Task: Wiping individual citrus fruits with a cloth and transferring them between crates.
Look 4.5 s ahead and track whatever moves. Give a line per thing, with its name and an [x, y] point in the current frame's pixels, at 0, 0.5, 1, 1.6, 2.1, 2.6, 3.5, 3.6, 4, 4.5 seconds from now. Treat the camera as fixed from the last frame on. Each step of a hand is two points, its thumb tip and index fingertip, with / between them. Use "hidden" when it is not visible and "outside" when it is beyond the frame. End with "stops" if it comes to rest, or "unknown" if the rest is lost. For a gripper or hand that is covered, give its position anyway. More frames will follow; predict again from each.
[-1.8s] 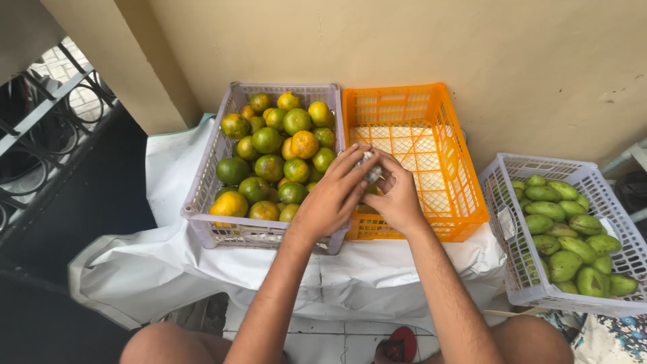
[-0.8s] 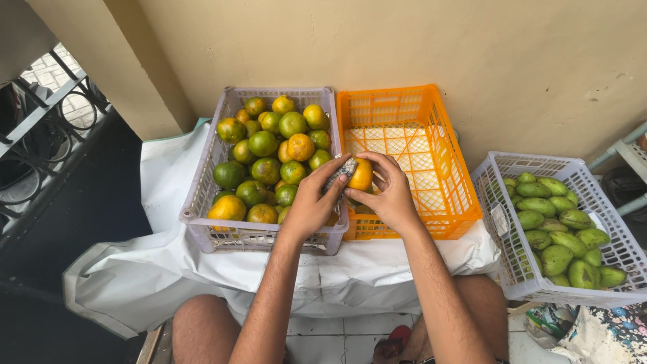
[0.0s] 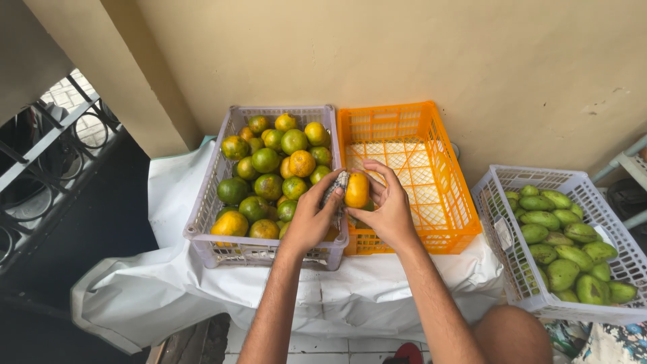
left hand: [339, 191]/[345, 170] [332, 187]/[340, 167] [334, 189]/[340, 171] [333, 187]/[335, 168] [336, 193]/[337, 171] [341, 194]/[341, 167] [338, 190]/[335, 171] [334, 186]/[334, 167] [323, 189]/[337, 167] [333, 197]/[343, 168]
right hand: [342, 212]/[362, 172] [346, 214]/[352, 174] [344, 214]/[353, 176] [347, 209]/[356, 168] [355, 203]/[358, 161] [350, 196]/[354, 170] [345, 202]/[352, 173] [343, 206]/[353, 175] [340, 213]/[351, 177] [346, 205]/[357, 178]

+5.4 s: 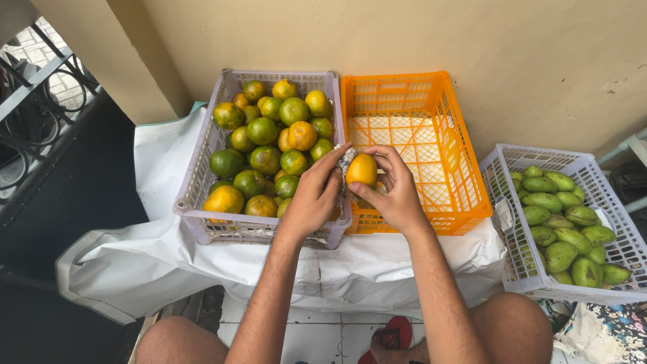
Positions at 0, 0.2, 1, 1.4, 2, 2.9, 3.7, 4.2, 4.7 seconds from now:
right hand: [348, 188]/[365, 154] [356, 174]/[366, 151] [346, 187]/[360, 143] [355, 184]/[362, 142] [359, 179]/[370, 141] [355, 181]/[359, 147] [355, 185]/[359, 154] [353, 186]/[356, 152] [348, 195]/[355, 159]

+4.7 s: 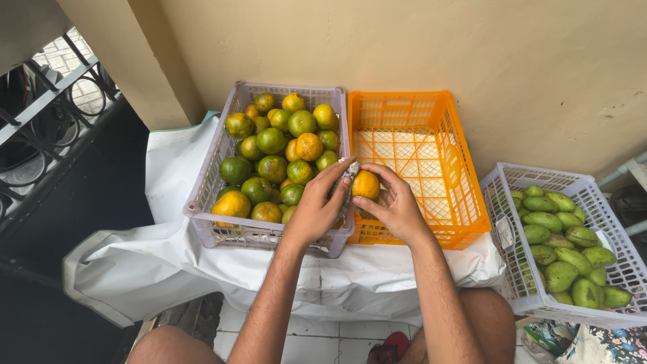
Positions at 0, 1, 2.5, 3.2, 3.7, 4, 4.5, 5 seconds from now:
yellow-orange citrus fruit: [365, 186] [367, 185] [366, 178] [369, 173] [372, 174] [374, 178] [403, 171] [422, 208]
left hand: [346, 178]/[355, 156] [351, 182]/[346, 146] [358, 188]/[355, 159] [357, 188]/[353, 161] [359, 190]/[349, 163] [360, 191]/[348, 167] [354, 184]/[351, 166] [358, 189]/[354, 170]
right hand: [351, 203]/[358, 169] [354, 199]/[373, 163] [353, 197]/[373, 165] [371, 188]/[377, 151] [391, 175]/[371, 151] [365, 191]/[370, 156] [394, 181]/[402, 156] [422, 223]/[423, 199]

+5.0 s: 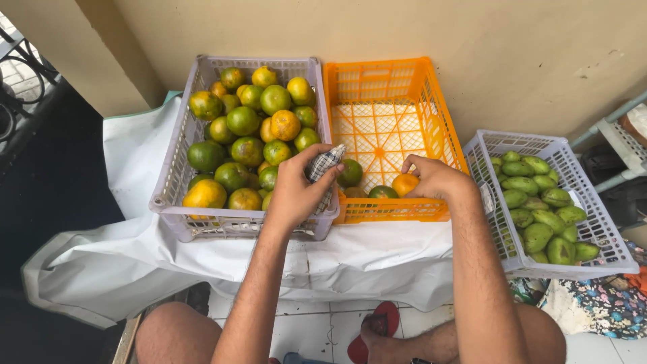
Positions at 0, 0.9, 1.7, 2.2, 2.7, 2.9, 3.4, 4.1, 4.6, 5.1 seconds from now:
checkered cloth: [326, 163] [326, 166] [326, 166] [313, 160] [221, 143] [223, 141] [226, 146] [222, 146] [312, 140] [323, 156]
blemished yellow-orange citrus fruit: [285, 124] [285, 124] [285, 124] [285, 124] [285, 124] [285, 124] [285, 127] [345, 147] [342, 161] [342, 167]
left hand: [340, 170]/[334, 150] [341, 176]/[336, 154] [338, 176]/[333, 153] [324, 165]/[320, 146] [228, 151]/[217, 135] [227, 152]/[217, 135] [229, 153]/[224, 140] [231, 151]/[222, 138] [310, 144]/[304, 107] [337, 170]/[333, 136]
right hand: [407, 201]/[407, 175] [394, 182]/[393, 185] [396, 189]/[387, 187] [394, 193]/[385, 186] [387, 189]/[387, 186] [389, 170]/[392, 164] [288, 139]/[265, 109] [339, 164]/[343, 132] [337, 185]/[349, 138] [336, 189]/[350, 141]

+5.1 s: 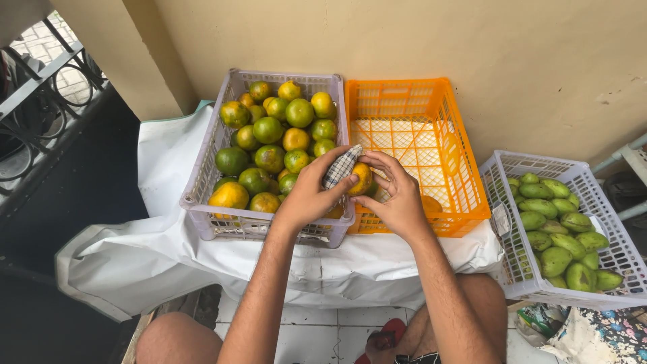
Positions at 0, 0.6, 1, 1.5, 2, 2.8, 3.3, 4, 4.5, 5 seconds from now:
checkered cloth: [342, 167] [340, 171] [342, 173] [357, 175] [345, 183] [349, 188] [350, 186] [349, 185] [347, 176] [350, 176]
blemished yellow-orange citrus fruit: [359, 179] [364, 178] [365, 177] [365, 177] [365, 177] [374, 172] [374, 170] [372, 173] [370, 170] [375, 177]
left hand: [355, 181]/[351, 149] [343, 175]/[352, 152] [340, 174]/[349, 147] [356, 191]/[370, 176] [343, 172]/[354, 167] [351, 185]/[351, 168] [360, 202]/[351, 163] [357, 198]/[352, 162] [356, 193]/[355, 151] [356, 192]/[361, 154]
right hand: [352, 200]/[368, 154] [358, 200]/[379, 153] [358, 200]/[378, 152] [358, 202]/[372, 152] [359, 201]/[381, 152] [361, 192]/[386, 152] [363, 190]/[383, 157] [364, 192]/[375, 161] [364, 194]/[380, 148] [376, 184]/[373, 158]

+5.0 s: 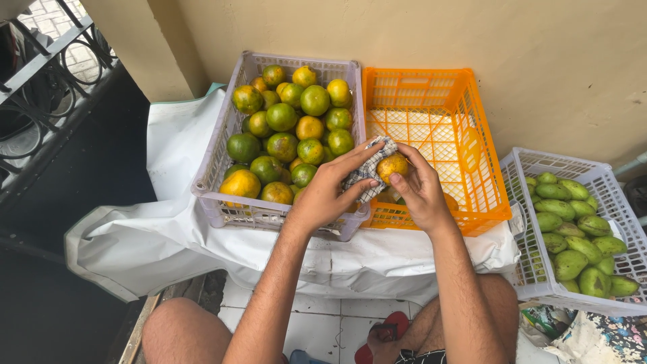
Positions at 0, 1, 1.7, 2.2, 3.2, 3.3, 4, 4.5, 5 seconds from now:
blemished yellow-orange citrus fruit: [392, 168] [383, 166] [384, 170] [387, 172] [383, 173] [383, 174] [388, 175] [384, 179] [384, 168]
left hand: [375, 183]/[382, 143] [368, 182]/[373, 140] [369, 182]/[375, 142] [371, 194]/[380, 142] [367, 178]/[378, 145] [364, 179]/[380, 148] [379, 189]/[384, 148] [381, 197]/[386, 153] [378, 199]/[371, 147]
right hand: [394, 175]/[392, 148] [376, 187]/[395, 146] [388, 169]/[381, 151] [387, 168]/[382, 160] [391, 177]/[384, 151] [389, 176]/[382, 148] [404, 170]/[396, 157] [396, 170]/[385, 157] [381, 185]/[395, 154]

